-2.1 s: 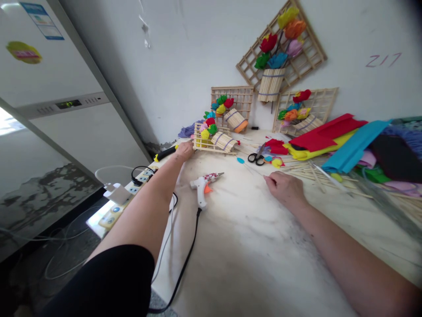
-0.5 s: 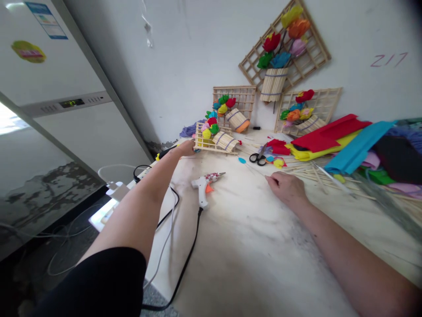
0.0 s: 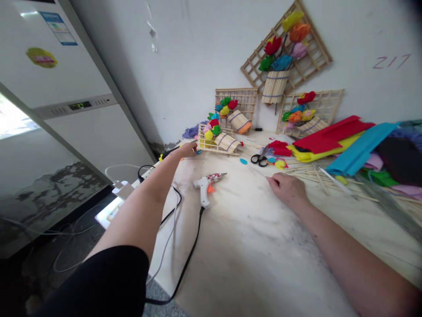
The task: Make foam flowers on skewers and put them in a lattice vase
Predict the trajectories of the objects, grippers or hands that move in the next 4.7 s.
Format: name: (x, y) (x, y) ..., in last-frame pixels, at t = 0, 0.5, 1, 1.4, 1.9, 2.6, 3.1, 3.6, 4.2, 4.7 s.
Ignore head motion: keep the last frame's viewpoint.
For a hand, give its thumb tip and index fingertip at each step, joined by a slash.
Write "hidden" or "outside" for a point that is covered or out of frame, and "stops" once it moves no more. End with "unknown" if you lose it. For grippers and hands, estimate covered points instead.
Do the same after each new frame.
blue foam petal: (198, 152) (197, 152) (190, 153) (190, 153) (190, 153) (189, 156) (183, 151) (224, 163) (321, 192) (340, 208)
blue foam petal: hidden (190, 156) (188, 157) (188, 157) (188, 157) (189, 156) (183, 150) (211, 157) (268, 171) (296, 195)
left hand: (195, 154)/(197, 151) (197, 154)/(194, 153) (194, 150)/(193, 147) (191, 149)/(189, 146) (180, 141)/(180, 137) (191, 159)/(186, 156) (182, 155)/(179, 153) unknown
right hand: (269, 178)/(273, 184) (269, 178)/(273, 185) (269, 178)/(273, 185) (269, 178)/(273, 185) (269, 178)/(273, 185) (269, 179)/(273, 185) (269, 179)/(272, 184) (275, 173)/(274, 177) (285, 177)/(280, 168) (306, 189)/(299, 194)

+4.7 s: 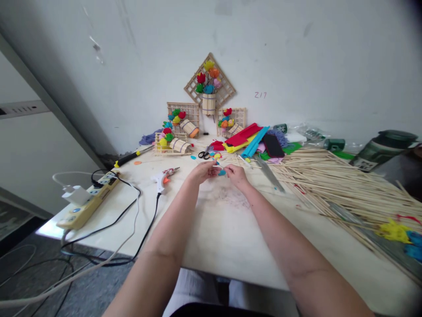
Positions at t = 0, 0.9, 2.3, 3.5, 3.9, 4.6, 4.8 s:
blue foam petal: (216, 165) (222, 167) (225, 166) (227, 162) (222, 159) (214, 154) (213, 154)
left hand: (218, 159)/(218, 164) (222, 169)/(217, 171) (223, 166)/(221, 169) (221, 170)/(214, 168) (217, 171)/(214, 171) (212, 168)/(213, 166) (202, 162)/(203, 162)

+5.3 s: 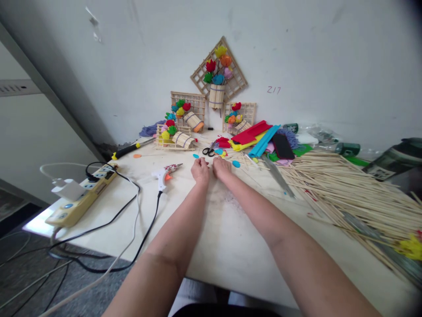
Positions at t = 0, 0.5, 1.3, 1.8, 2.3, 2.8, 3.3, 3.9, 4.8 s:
blue foam petal: (219, 151) (219, 151) (217, 151) (220, 150) (223, 153) (233, 174) (228, 171) (231, 173) (233, 174)
left hand: (203, 158)/(205, 159) (209, 160)/(211, 162) (213, 163)/(215, 165) (214, 163)/(215, 165) (214, 154)/(216, 156) (233, 169)/(231, 172) (229, 171)/(228, 171) (230, 174)/(230, 174) (233, 176)/(229, 175)
right hand: (216, 163)/(214, 162) (216, 164)/(214, 165) (218, 151)/(214, 148) (220, 149)/(219, 148) (222, 151)/(224, 151) (234, 169)/(236, 170) (236, 169)/(237, 170) (233, 172)/(233, 172) (247, 172)/(244, 174)

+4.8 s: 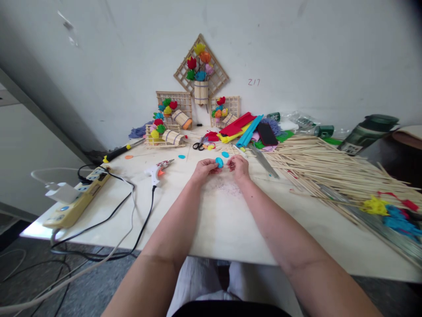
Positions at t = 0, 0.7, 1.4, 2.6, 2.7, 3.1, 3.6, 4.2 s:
right hand: (233, 160)/(230, 161) (223, 158)/(222, 159) (224, 159)/(224, 160) (223, 163)/(224, 164) stops

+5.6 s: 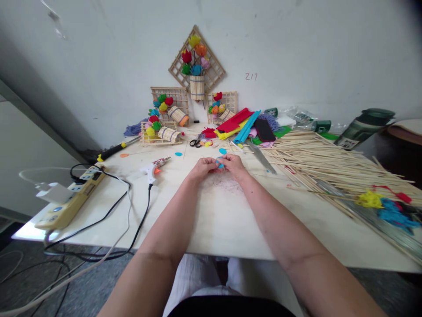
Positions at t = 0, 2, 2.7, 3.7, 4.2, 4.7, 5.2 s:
black-handled scissors: (196, 142) (194, 141) hidden (203, 141) (207, 145) (210, 145) (222, 139)
blue foam petal: (220, 165) (192, 152) (196, 152) (199, 149) (198, 151) (202, 151) (212, 153)
left hand: (222, 165)/(220, 166) (194, 153)/(196, 155) (198, 152)/(198, 154) (201, 148)/(202, 150) (200, 150)/(201, 149) (203, 153)/(203, 151) (214, 154)/(213, 157)
right hand: (218, 159)/(219, 161) (187, 138)/(191, 138) unknown

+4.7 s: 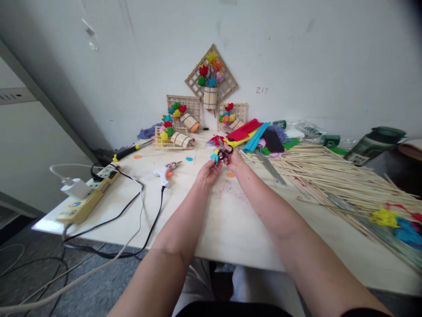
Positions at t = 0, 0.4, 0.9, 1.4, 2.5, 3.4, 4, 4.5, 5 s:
black-handled scissors: (223, 152) (235, 147) (234, 156) (240, 152) (241, 153) (245, 164) (242, 165) (242, 174) (241, 177)
blue foam petal: (214, 158) (224, 160) (230, 164) (234, 162) (234, 163) (235, 171) (233, 172) (228, 169) (229, 170)
orange foam petal: (230, 174) (230, 174) (230, 174) (231, 175) hidden (201, 161) stops
left hand: (215, 159)/(215, 157) (227, 161)/(225, 164) (234, 165)/(230, 169) (232, 173)/(227, 171) unknown
right hand: (225, 142)/(219, 149) (229, 152)/(232, 148) (230, 162)/(231, 154) (236, 157)/(238, 150) (236, 160)/(238, 153) (239, 170)/(241, 162) (238, 172)/(239, 163) (241, 173)/(238, 177) (240, 178)/(238, 182)

